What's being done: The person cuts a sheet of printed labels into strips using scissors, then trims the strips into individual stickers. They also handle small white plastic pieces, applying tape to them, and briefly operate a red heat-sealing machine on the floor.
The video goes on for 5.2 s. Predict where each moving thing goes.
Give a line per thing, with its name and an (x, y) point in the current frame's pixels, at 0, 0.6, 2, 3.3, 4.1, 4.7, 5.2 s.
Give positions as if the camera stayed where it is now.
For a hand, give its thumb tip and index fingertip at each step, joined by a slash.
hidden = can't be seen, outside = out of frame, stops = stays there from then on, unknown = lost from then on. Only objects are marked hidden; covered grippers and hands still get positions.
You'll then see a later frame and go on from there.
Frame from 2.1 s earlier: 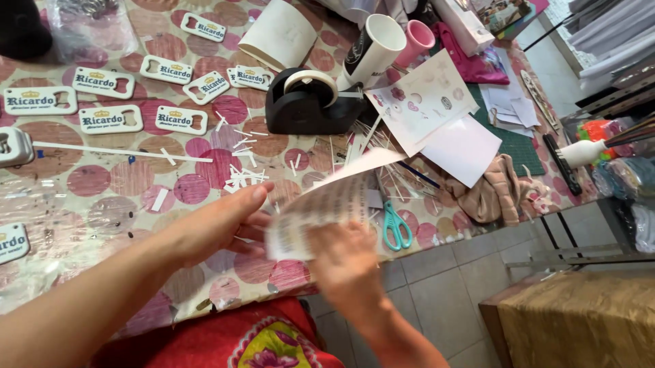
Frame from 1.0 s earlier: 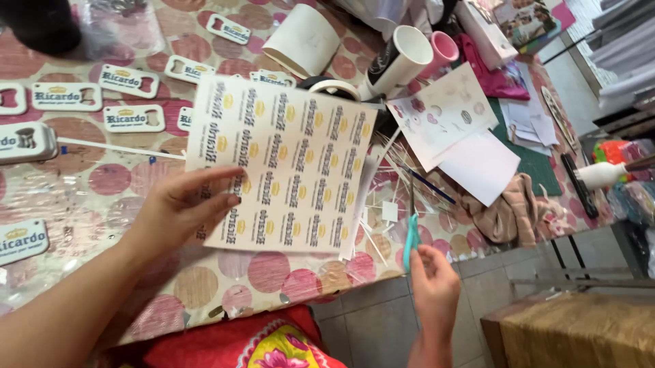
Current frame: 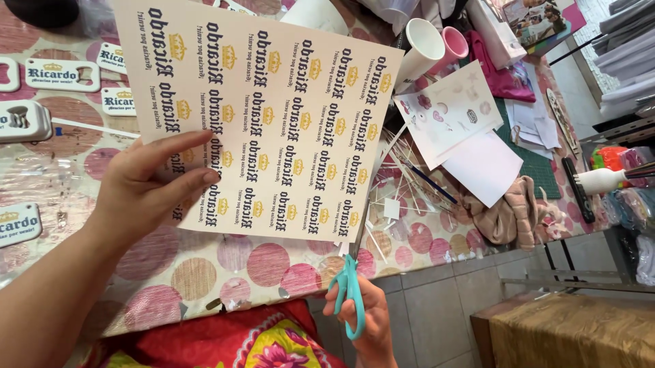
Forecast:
printed Ricardo label sheet: (264, 123) (263, 122) (285, 162) (295, 195) (296, 211) (282, 155) (250, 115)
turquoise-handled scissors: (351, 274) (349, 274) (352, 299) (377, 291) (387, 270) (404, 212) (330, 270)
left hand: (213, 181)/(210, 135) (210, 182)/(206, 138) (219, 206)/(224, 165) (225, 230)/(237, 192) (229, 232)/(243, 199) (232, 198)/(239, 157) (208, 181)/(198, 134)
right hand: (346, 300)/(329, 297) (339, 296)/(329, 301) (337, 294)/(334, 300) (346, 275)/(346, 260) (355, 259)/(356, 249) (397, 221)/(378, 219) (322, 292)/(313, 299)

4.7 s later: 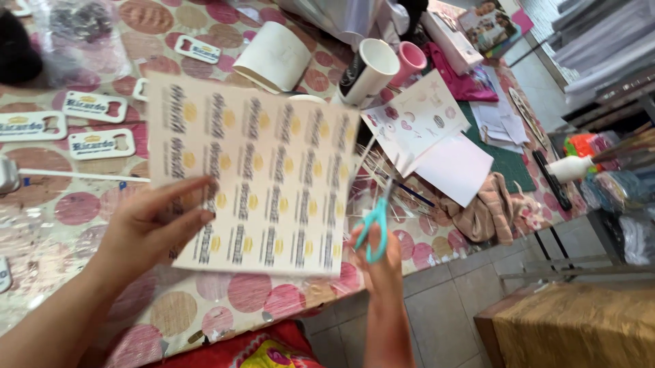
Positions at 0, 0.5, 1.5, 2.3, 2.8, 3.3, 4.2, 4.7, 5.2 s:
printed Ricardo label sheet: (254, 176) (217, 142) (225, 149) (255, 178) (270, 193) (280, 205) (276, 213) (236, 169) (225, 148)
turquoise-handled scissors: (379, 217) (314, 281) (320, 276) (332, 276) (340, 262) (346, 260) (348, 231) (347, 212) (305, 279)
printed label strip: hidden hidden hidden hidden hidden hidden (368, 184) (326, 200) (326, 200)
left hand: (208, 223)/(212, 183) (183, 208)/(168, 165) (186, 216)/(174, 173) (204, 236)/(202, 192) (216, 246)/(219, 204) (224, 253)/(231, 214) (228, 252)/(232, 208) (211, 220)/(205, 180) (201, 217)/(184, 173)
right hand: (374, 227)/(358, 227) (307, 305)/(300, 313) (306, 302)/(307, 309) (316, 289)/(310, 291) (314, 279)/(312, 262) (317, 273)/(318, 253) (325, 235)/(321, 238) (343, 221)/(328, 237) (294, 303)/(293, 311)

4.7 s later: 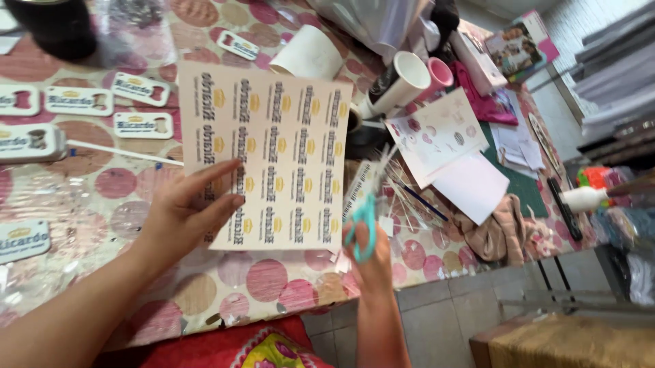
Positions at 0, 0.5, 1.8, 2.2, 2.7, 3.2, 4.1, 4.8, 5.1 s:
printed Ricardo label sheet: (268, 158) (262, 137) (277, 160) (289, 171) (297, 189) (306, 206) (309, 212) (292, 185) (250, 122)
turquoise-handled scissors: (366, 213) (320, 273) (326, 272) (331, 270) (337, 264) (346, 255) (356, 244) (356, 197) (329, 271)
printed label strip: hidden hidden hidden hidden hidden hidden (390, 191) (352, 191) (333, 190)
left hand: (239, 204)/(238, 166) (231, 200)/(222, 156) (240, 215)/(239, 175) (247, 221)/(247, 182) (254, 231)/(261, 194) (262, 246)/(270, 209) (263, 251)/(276, 211) (260, 224)/(262, 183) (227, 183)/(214, 143)
right hand: (361, 222)/(345, 235) (308, 295)/(304, 304) (311, 290)/(309, 296) (315, 284)/(315, 291) (319, 283)/(311, 270) (318, 273)/(317, 258) (337, 243)/(335, 223) (340, 205)/(333, 224) (321, 291)/(310, 292)

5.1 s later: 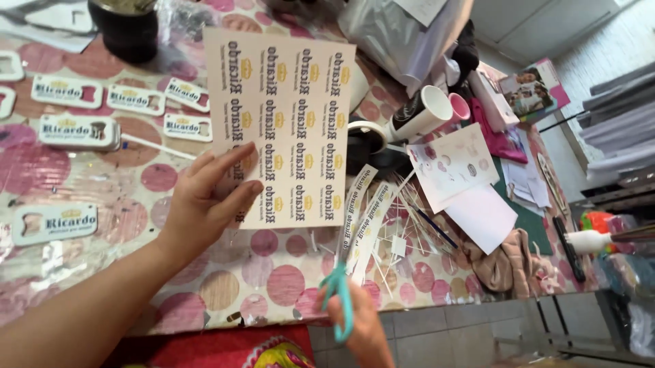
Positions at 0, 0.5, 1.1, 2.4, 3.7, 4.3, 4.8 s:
printed Ricardo label sheet: (285, 133) (298, 145) (302, 145) (325, 199) (329, 224) (349, 233) (489, 267)
turquoise-handled scissors: (339, 281) (317, 275) (317, 273) (337, 266) (364, 244) (404, 238) (547, 282)
printed label strip: hidden hidden hidden hidden (403, 201) (375, 196) (357, 193)
left hand: (256, 186)/(249, 148) (261, 201)/(263, 164) (263, 202)/(264, 165) (283, 241)/(293, 202) (295, 256)/(311, 219) (309, 273)/(336, 244) (350, 222)/(354, 194)
right hand: (330, 299)/(317, 301) (305, 293)/(296, 304) (302, 292)/(300, 305) (312, 284)/(312, 271) (345, 242)/(340, 237) (361, 245)/(381, 231) (509, 271)/(536, 274)

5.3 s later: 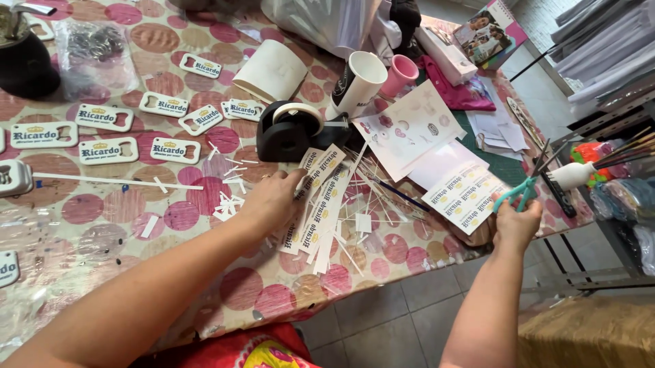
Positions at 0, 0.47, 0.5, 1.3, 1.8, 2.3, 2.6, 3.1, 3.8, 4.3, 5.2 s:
turquoise-handled scissors: (526, 186) (492, 209) (487, 210) (311, 294) (311, 288) (311, 290) (312, 291) (315, 292) (324, 293) (328, 292) (323, 302)
printed label strip: (306, 174) (305, 174) (305, 172) (280, 176) (284, 165) (284, 159) (286, 159) (303, 171) (321, 196) (318, 227) (309, 237)
left hand: (296, 202)/(304, 174) (293, 200)/(296, 179) (294, 201)/(296, 179) (282, 210)/(287, 168) (280, 218)/(291, 159) (278, 223)/(289, 159) (278, 226)/(291, 160) (285, 241)/(300, 178) (293, 264)/(317, 204) (296, 277)/(324, 215) (300, 250)/(312, 203)
right hand: (498, 195)/(517, 200) (455, 210)/(494, 212) (449, 212)/(487, 214) (304, 320)/(292, 316) (300, 315)/(292, 314) (296, 315)/(294, 319) (293, 315)/(294, 321) (295, 307)/(300, 319) (300, 295)/(297, 310) (304, 286)/(301, 266) (303, 290)/(306, 297)

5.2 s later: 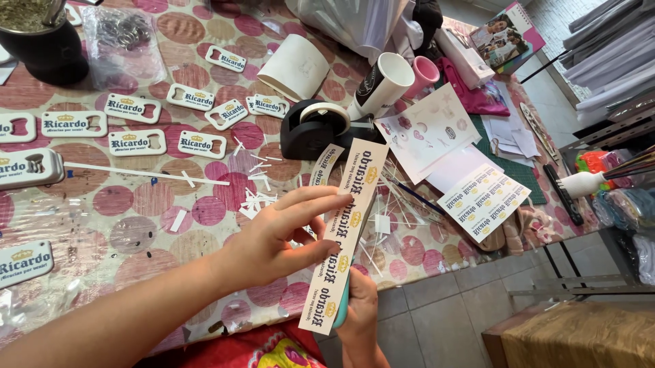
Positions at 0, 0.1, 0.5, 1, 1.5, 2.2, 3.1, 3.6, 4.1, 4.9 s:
turquoise-handled scissors: (343, 298) (343, 298) (348, 292) (359, 269) (363, 244) (374, 224) hidden hidden hidden hidden
printed label strip: (344, 235) (345, 235) (346, 248) (347, 262) (342, 254) (256, 223) (256, 223) hidden hidden hidden
left hand: (332, 247)/(347, 201) (333, 247)/(348, 201) (335, 256)/(353, 211) (338, 267)/(357, 225) (330, 259)/(352, 220) (208, 263)/(204, 213) (83, 337)/(81, 309) unknown
right hand: (323, 285)/(326, 293) (321, 284)/(324, 292) (328, 274)/(326, 282) (331, 270)/(330, 265) (336, 260)/(334, 257) (375, 236)/(385, 236) unknown

